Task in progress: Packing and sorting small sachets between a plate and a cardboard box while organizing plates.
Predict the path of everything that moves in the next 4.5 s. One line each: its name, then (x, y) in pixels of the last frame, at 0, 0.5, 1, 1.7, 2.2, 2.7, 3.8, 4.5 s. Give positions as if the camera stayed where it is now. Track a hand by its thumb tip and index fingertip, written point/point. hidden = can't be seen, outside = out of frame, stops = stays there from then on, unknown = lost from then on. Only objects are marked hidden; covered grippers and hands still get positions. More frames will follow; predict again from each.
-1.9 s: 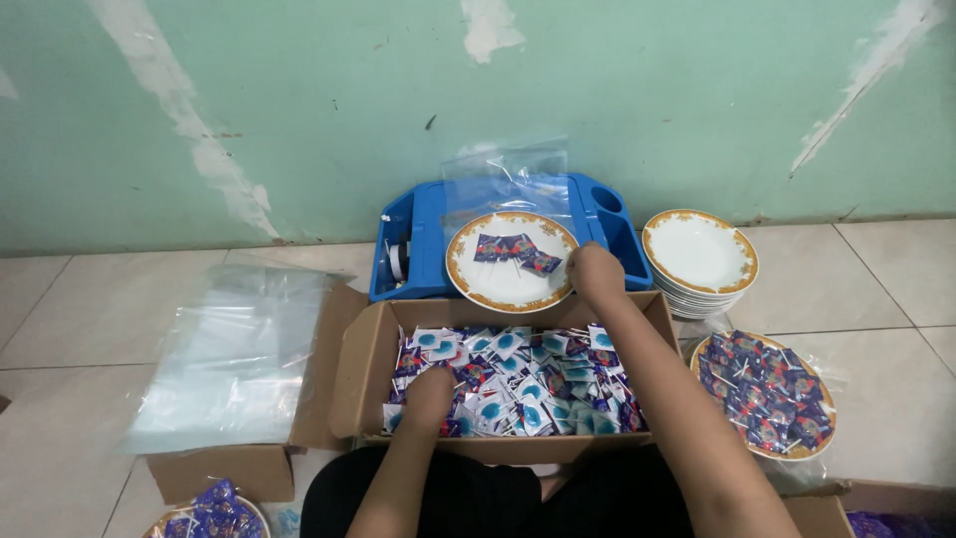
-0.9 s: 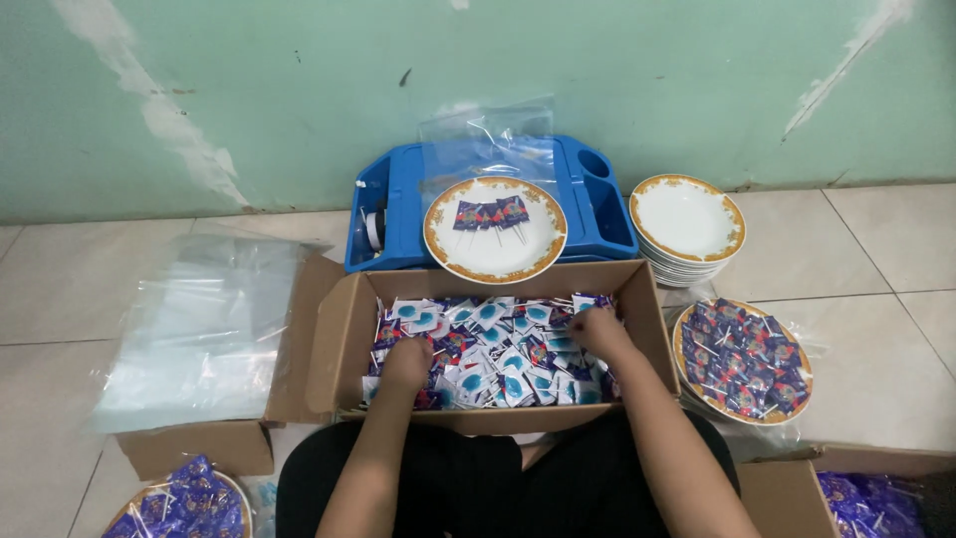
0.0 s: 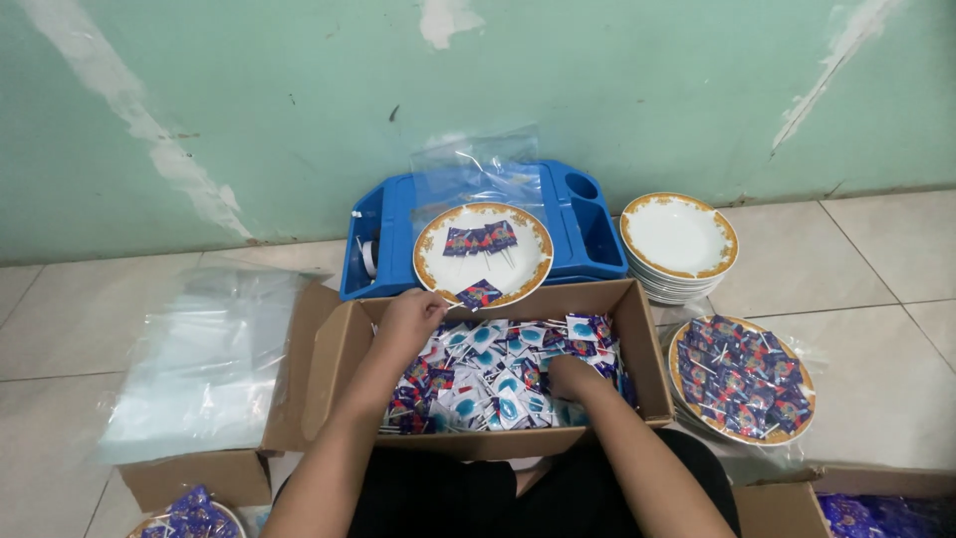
purple wrapped lollipop: (478, 294) (452, 254) (452, 240) stops
purple wrapped lollipop: hidden hidden hidden hidden (531, 366) (508, 293) (481, 248) (483, 239)
left hand: (446, 312)/(445, 310) (433, 278)/(432, 281) (449, 265)/(439, 258) (398, 363)/(401, 364) (416, 372)/(416, 373) (419, 398)/(423, 383) (417, 378)/(421, 381) (428, 376)/(424, 377)
right hand: (556, 392)/(554, 387) (555, 392)/(555, 387) (554, 391)/(554, 389) (552, 388)/(554, 387) (548, 376)/(549, 378) (541, 314)/(535, 304) (504, 264)/(503, 263) (580, 297)/(584, 297)

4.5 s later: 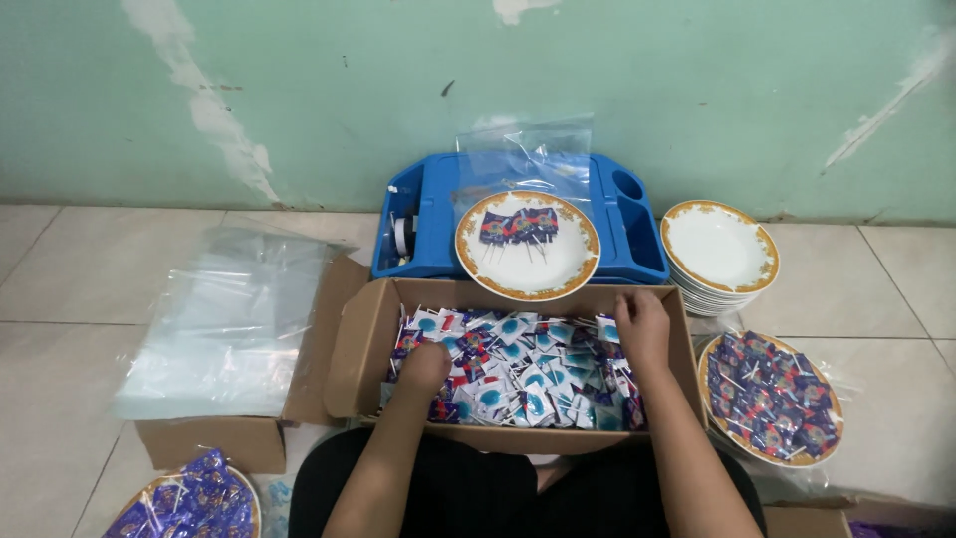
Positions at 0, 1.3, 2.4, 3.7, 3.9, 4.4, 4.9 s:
purple wrapped lollipop: hidden (503, 275) (493, 226) stops
purple wrapped lollipop: hidden hidden hidden (526, 269) (529, 266) (542, 230) (533, 227)
left hand: (447, 360)/(442, 361) (474, 290)/(469, 293) (428, 327)/(425, 318) (436, 350)/(438, 352) (440, 355)/(444, 363) (443, 355)/(445, 360) (439, 354)/(438, 354)
right hand: (617, 297)/(621, 297) (605, 343)/(601, 346) (602, 344)/(599, 345) (564, 277)/(560, 278) (566, 276)/(560, 275) (563, 246)/(564, 250) (556, 236)/(556, 239)

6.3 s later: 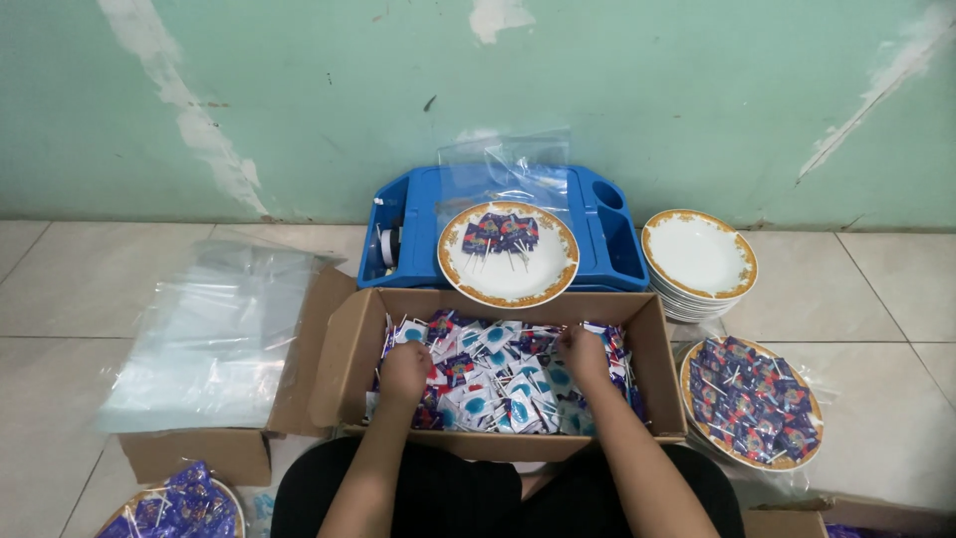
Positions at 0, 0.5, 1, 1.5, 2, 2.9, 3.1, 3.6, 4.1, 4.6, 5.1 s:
purple wrapped lollipop: hidden (475, 278) (482, 267) (466, 238) (477, 234) stops
purple wrapped lollipop: hidden hidden hidden hidden hidden hidden hidden hidden (550, 321) (561, 250) (540, 230)
left hand: (426, 359)/(428, 357) (446, 313)/(447, 308) (457, 288)/(455, 290) (451, 259)/(447, 260) (424, 288)/(430, 278) (463, 352)/(460, 352) (449, 354)/(449, 353) (447, 356)/(449, 360) (451, 354)/(456, 356) stops
right hand: (561, 342)/(562, 340) (578, 355)/(575, 359) (574, 351)/(575, 354) (568, 353)/(567, 353) (566, 353)/(567, 355) (566, 354)/(568, 354) (567, 352)/(568, 354) (572, 348)/(571, 353) (591, 334)/(588, 329) (595, 267)/(597, 263) (552, 254)/(561, 251)

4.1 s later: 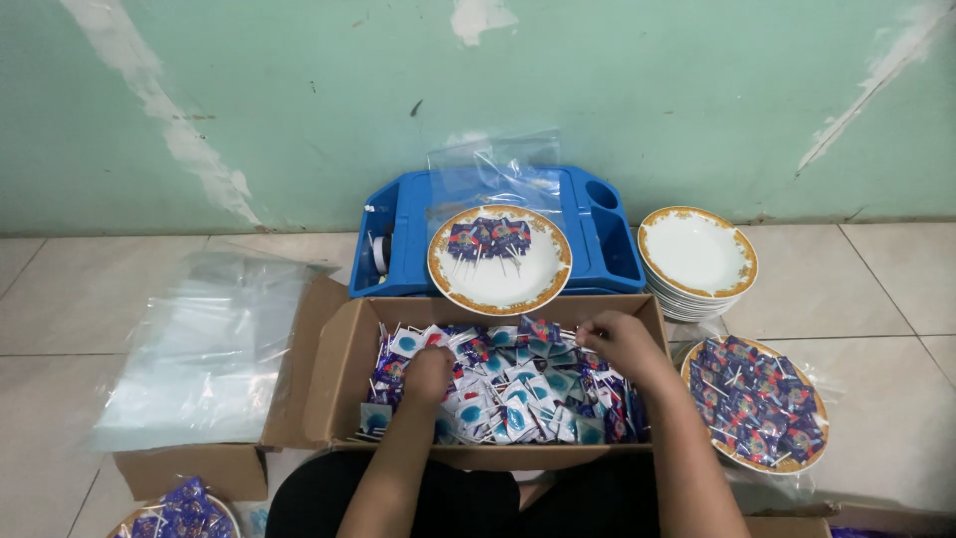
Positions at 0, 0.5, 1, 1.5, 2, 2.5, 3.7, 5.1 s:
purple wrapped lollipop: (539, 332) (551, 257) (530, 236) stops
purple wrapped lollipop: hidden hidden hidden hidden hidden hidden (486, 296) (465, 240)
left hand: (445, 364)/(450, 365) (448, 363)/(452, 365) (452, 362)/(455, 365) (452, 365)/(449, 367) (450, 366)/(451, 369) (450, 366)/(451, 370) (459, 323)/(458, 322) (487, 263)/(484, 262)
right hand: (582, 343)/(579, 338) (586, 273)/(588, 269) (543, 260)/(552, 256) (611, 302)/(616, 305) (550, 395)/(562, 395) (559, 351)/(568, 352) (539, 372)/(541, 369) (538, 369)/(539, 365)

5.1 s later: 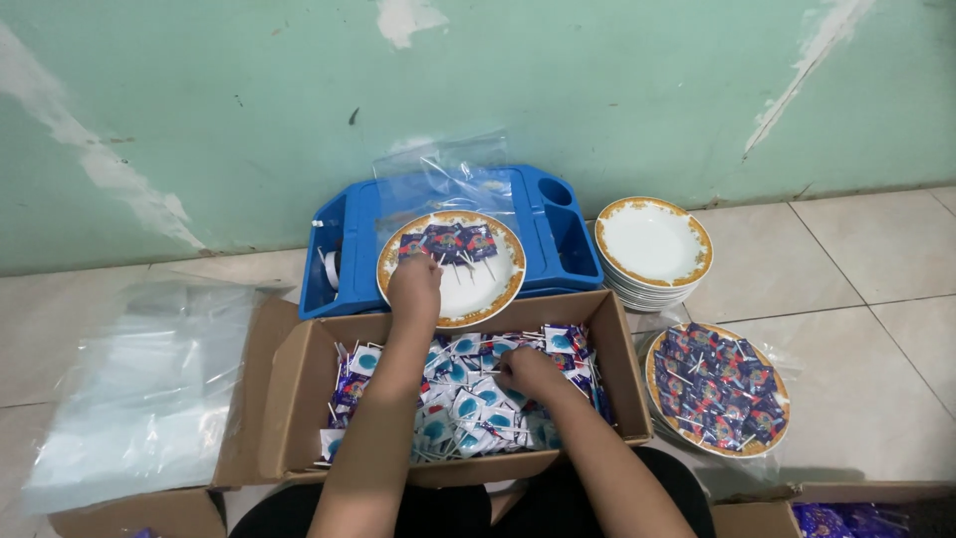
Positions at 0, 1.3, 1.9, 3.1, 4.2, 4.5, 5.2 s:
purple wrapped lollipop: hidden hidden hidden (472, 266) (466, 247) stops
left hand: (439, 273)/(437, 273) (447, 360)/(450, 360) (408, 384)/(411, 385) (408, 387)/(414, 391) (415, 385)/(418, 388) (419, 388)/(424, 388) (430, 384)/(434, 380)
right hand: (502, 377)/(504, 372) (525, 377)/(523, 372) (543, 371)/(545, 369) (501, 274)/(498, 276) (521, 359)/(511, 353) (494, 412)/(487, 391) (523, 380)/(542, 374)

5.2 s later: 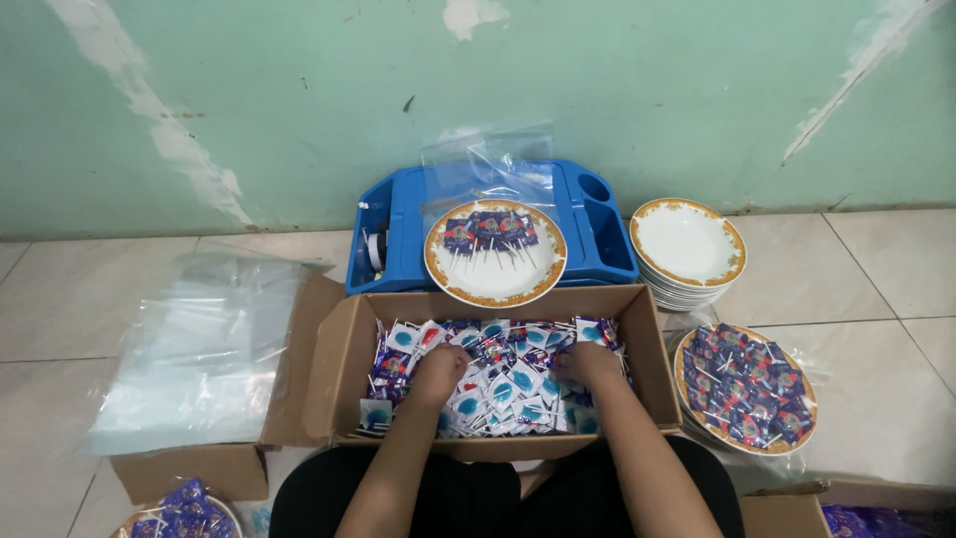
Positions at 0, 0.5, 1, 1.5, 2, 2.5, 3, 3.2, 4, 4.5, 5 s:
purple wrapped lollipop: hidden (486, 287) (459, 253) (471, 271) (472, 277) (475, 268) (461, 241) (459, 233) (454, 242) stops
left hand: (465, 366)/(468, 362) (461, 312)/(463, 306) (440, 273)/(441, 272) (451, 291)/(453, 288) (455, 298)/(454, 296) (457, 285)/(458, 283) (451, 262)/(453, 262) (457, 254)/(457, 250) (447, 352)/(448, 352) (478, 371)/(478, 371) (472, 367)/(474, 366)
right hand: (554, 368)/(572, 365) (557, 383)/(568, 370) (559, 382)/(570, 370) (556, 383)/(568, 369) (555, 383)/(569, 370) (555, 383)/(568, 370) (557, 382)/(568, 368) (559, 382)/(569, 369) (559, 372)/(572, 363) (566, 363)/(569, 360) (564, 298)/(558, 296)

